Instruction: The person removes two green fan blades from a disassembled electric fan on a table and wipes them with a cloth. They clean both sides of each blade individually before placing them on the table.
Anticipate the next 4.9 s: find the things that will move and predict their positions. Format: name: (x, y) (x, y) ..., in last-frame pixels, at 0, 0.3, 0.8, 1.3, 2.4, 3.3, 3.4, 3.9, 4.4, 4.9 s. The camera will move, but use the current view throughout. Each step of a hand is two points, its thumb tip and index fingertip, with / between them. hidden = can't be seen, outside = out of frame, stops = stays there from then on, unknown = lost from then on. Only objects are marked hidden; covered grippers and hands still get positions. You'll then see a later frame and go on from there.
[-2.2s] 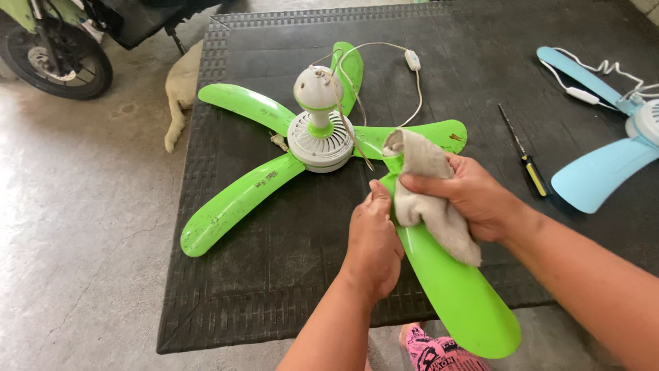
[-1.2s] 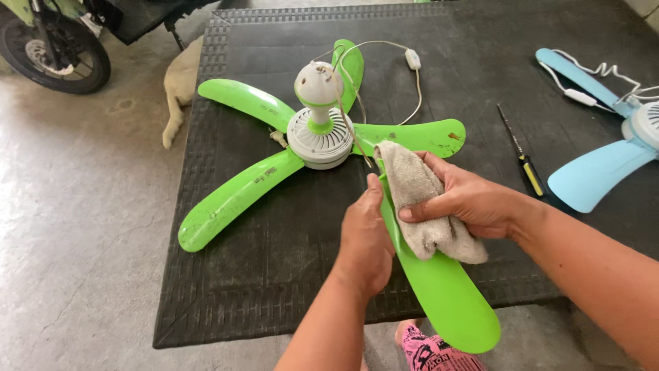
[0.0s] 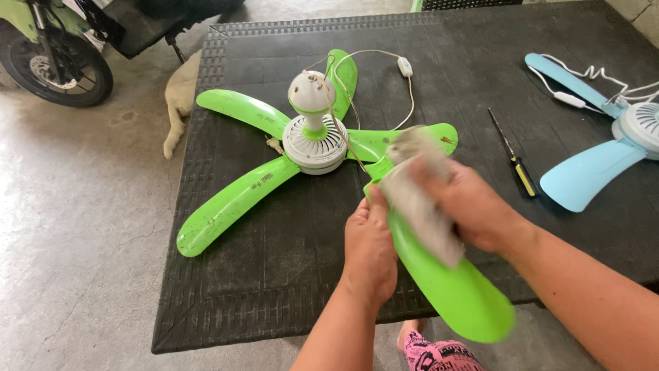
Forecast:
beige cleaning cloth: (422, 196) (422, 190) (406, 193) (449, 168) (412, 197) (413, 199) (423, 202) (414, 185) (452, 246) (459, 244)
green fan blade: (439, 262) (449, 267) (441, 260) (417, 238) (426, 247) (438, 261) (425, 255) (425, 253) (373, 204) (359, 187)
left hand: (377, 186)/(402, 186) (416, 196)/(417, 189) (356, 182)/(396, 174) (377, 179)/(389, 176) (335, 191)/(389, 178) (339, 188)/(400, 173) (344, 180)/(396, 171) (373, 181)/(390, 176) (323, 151)/(342, 146) (300, 133)/(321, 124)
right hand: (417, 164)/(406, 179) (414, 173)/(410, 181) (392, 180)/(406, 154) (445, 139)/(436, 144) (387, 187)/(383, 172) (384, 189)/(381, 177) (397, 195)/(386, 179) (395, 161)/(389, 166) (421, 224)/(408, 227) (438, 222)/(425, 227)

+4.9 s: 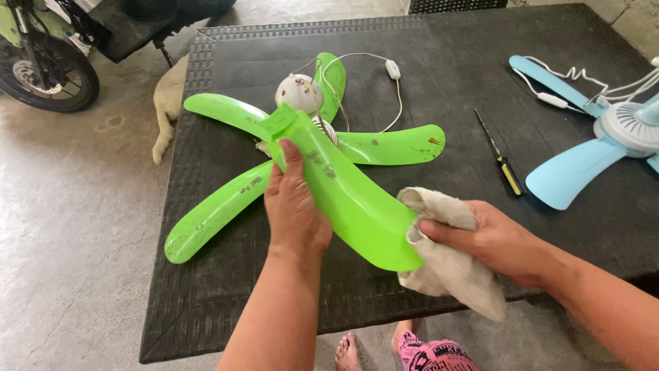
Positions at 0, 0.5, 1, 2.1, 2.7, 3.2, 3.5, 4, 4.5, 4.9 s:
beige cleaning cloth: (446, 251) (456, 215) (501, 138) (521, 171) (526, 156) (469, 223) (454, 218) stops
green fan blade: (345, 198) (386, 175) (457, 112) (461, 144) stops
green fan blade with brown stain: (391, 146) (391, 146) (391, 146) (391, 146) (391, 146) (391, 146) (386, 149) (396, 195) (374, 232) (374, 235)
green and white electric fan: (304, 139) (304, 139) (304, 139) (304, 139) (304, 139) (303, 151) (298, 150) (304, 143) (301, 153) (299, 152)
left hand: (286, 144)/(308, 133) (345, 135)/(363, 130) (407, 156)/(396, 158) (355, 171)/(334, 170) (349, 177)/(328, 178) (308, 181)/(281, 181) (335, 177)/(275, 168) (330, 129)/(282, 124) (311, 127)/(294, 128) (323, 136)/(290, 131)
right hand: (425, 229)/(414, 234) (440, 221)/(424, 200) (484, 125)/(480, 133) (498, 173)/(499, 163) (491, 165)/(512, 140) (450, 231)/(443, 200) (368, 174)/(364, 158) (337, 169)/(347, 164) (320, 174)/(320, 189) (315, 179)/(311, 183)

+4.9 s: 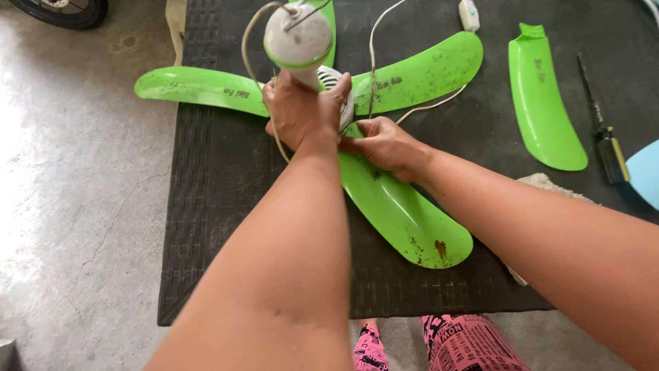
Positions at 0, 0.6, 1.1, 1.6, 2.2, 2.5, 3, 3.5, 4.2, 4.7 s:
green fan blade with brown stain: (404, 208) (401, 218) (389, 228) (395, 233) (394, 227) (398, 213) (394, 235) (393, 243) (418, 267) (443, 226)
green and white electric fan: (317, 101) (321, 103) (319, 106) (318, 105) (318, 98) (316, 94) (321, 103) (330, 104) (286, 111) (324, 128)
left hand: (348, 80)/(306, 73) (349, 75)/(309, 73) (346, 80)/(305, 82) (363, 95)/(281, 69) (355, 93)/(298, 82) (352, 85)/(299, 76) (358, 98)/(303, 76) (370, 105)/(314, 85) (326, 109)/(259, 85) (364, 134)/(296, 102)
right hand: (335, 139)/(331, 142) (336, 146)/(335, 148) (334, 151)/(331, 154) (331, 152)/(325, 159) (325, 141)/(330, 155) (324, 140)/(331, 151) (322, 144)/(328, 157) (325, 148)/(324, 153) (367, 178)/(362, 190) (414, 126)/(401, 142)

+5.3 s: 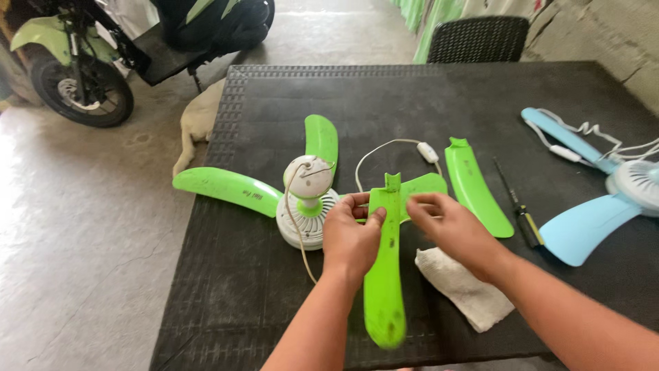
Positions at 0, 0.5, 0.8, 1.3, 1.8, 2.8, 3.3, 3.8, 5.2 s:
beige cleaning cloth: (463, 290) (489, 204) (408, 181) (453, 161) (446, 165) (438, 157) (432, 164) (434, 159) (437, 165)
green fan blade with brown stain: (384, 263) (384, 247) (400, 280) (424, 270) (439, 266) (445, 269) (447, 265) (442, 260) (428, 271)
left hand: (383, 208)/(375, 198) (377, 185)/(378, 182) (397, 196)/(398, 186) (403, 192)/(406, 185) (422, 186)/(423, 178) (415, 187)/(414, 181) (417, 184)/(415, 179) (409, 180)/(408, 171) (412, 185)/(413, 177)
right hand: (413, 209)/(414, 203) (500, 182)/(481, 190) (408, 177)/(399, 159) (450, 139)/(432, 152) (434, 142)/(421, 150) (409, 153)/(407, 147) (426, 146)/(418, 157) (414, 159)/(406, 154) (416, 164)/(410, 157)

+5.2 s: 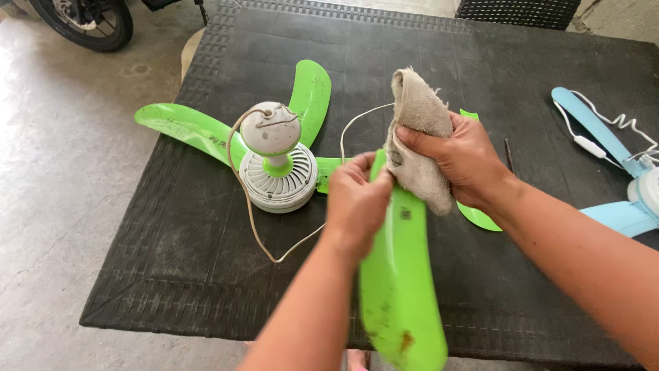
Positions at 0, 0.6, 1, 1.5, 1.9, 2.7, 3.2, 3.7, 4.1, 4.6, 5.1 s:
beige cleaning cloth: (419, 140) (426, 162) (454, 135) (409, 162) (400, 147) (405, 142) (397, 149) (403, 156) (406, 170) (401, 195) (365, 225)
green fan blade with brown stain: (399, 258) (360, 266) (391, 257) (401, 274) (404, 271) (403, 265) (400, 250) (402, 237) (395, 224) (393, 251) (377, 221)
left hand: (398, 161)/(403, 152) (388, 182)/(394, 179) (387, 173)/(394, 167) (392, 186)/(395, 178) (386, 174)/(387, 167) (383, 163)/(386, 155) (381, 157)/(378, 145) (361, 149)/(364, 143) (342, 144)/(342, 137) (359, 209)/(362, 207) (348, 232)/(358, 227)
right hand: (407, 137)/(403, 129) (409, 171)/(400, 154) (456, 101)/(432, 111) (393, 140)/(391, 145) (386, 130)/(382, 133) (397, 122)/(391, 128) (398, 130)/(388, 138) (397, 131)/(384, 134) (389, 164)/(385, 169) (378, 200)/(368, 164) (360, 238)/(363, 217)

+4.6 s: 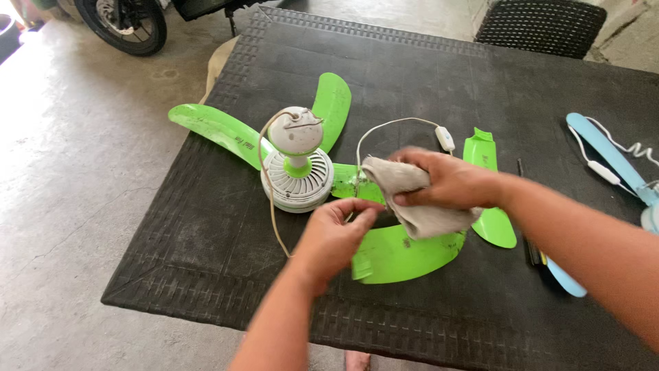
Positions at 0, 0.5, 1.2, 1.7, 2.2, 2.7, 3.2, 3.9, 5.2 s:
beige cleaning cloth: (417, 200) (381, 227) (410, 253) (396, 267) (416, 239) (423, 230) (424, 226) (419, 258) (441, 285)
green fan blade with brown stain: (407, 254) (391, 225) (390, 225) (394, 217) (395, 225) (394, 228) (392, 226) (385, 266) (390, 260)
left hand: (377, 211)/(379, 210) (363, 234)/(372, 230) (362, 226)/(371, 228) (363, 222)/(371, 223) (365, 227)/(374, 230) (366, 231)/(371, 230) (365, 228)/(372, 227) (371, 262)/(369, 260) (364, 261)/(362, 261)
right hand: (395, 203)/(386, 169) (376, 239)/(379, 219) (390, 233)/(402, 224) (382, 236)/(391, 224) (395, 222)/(405, 216) (396, 214)/(410, 210) (401, 206)/(410, 199) (408, 235)/(407, 222) (422, 253)/(431, 255)

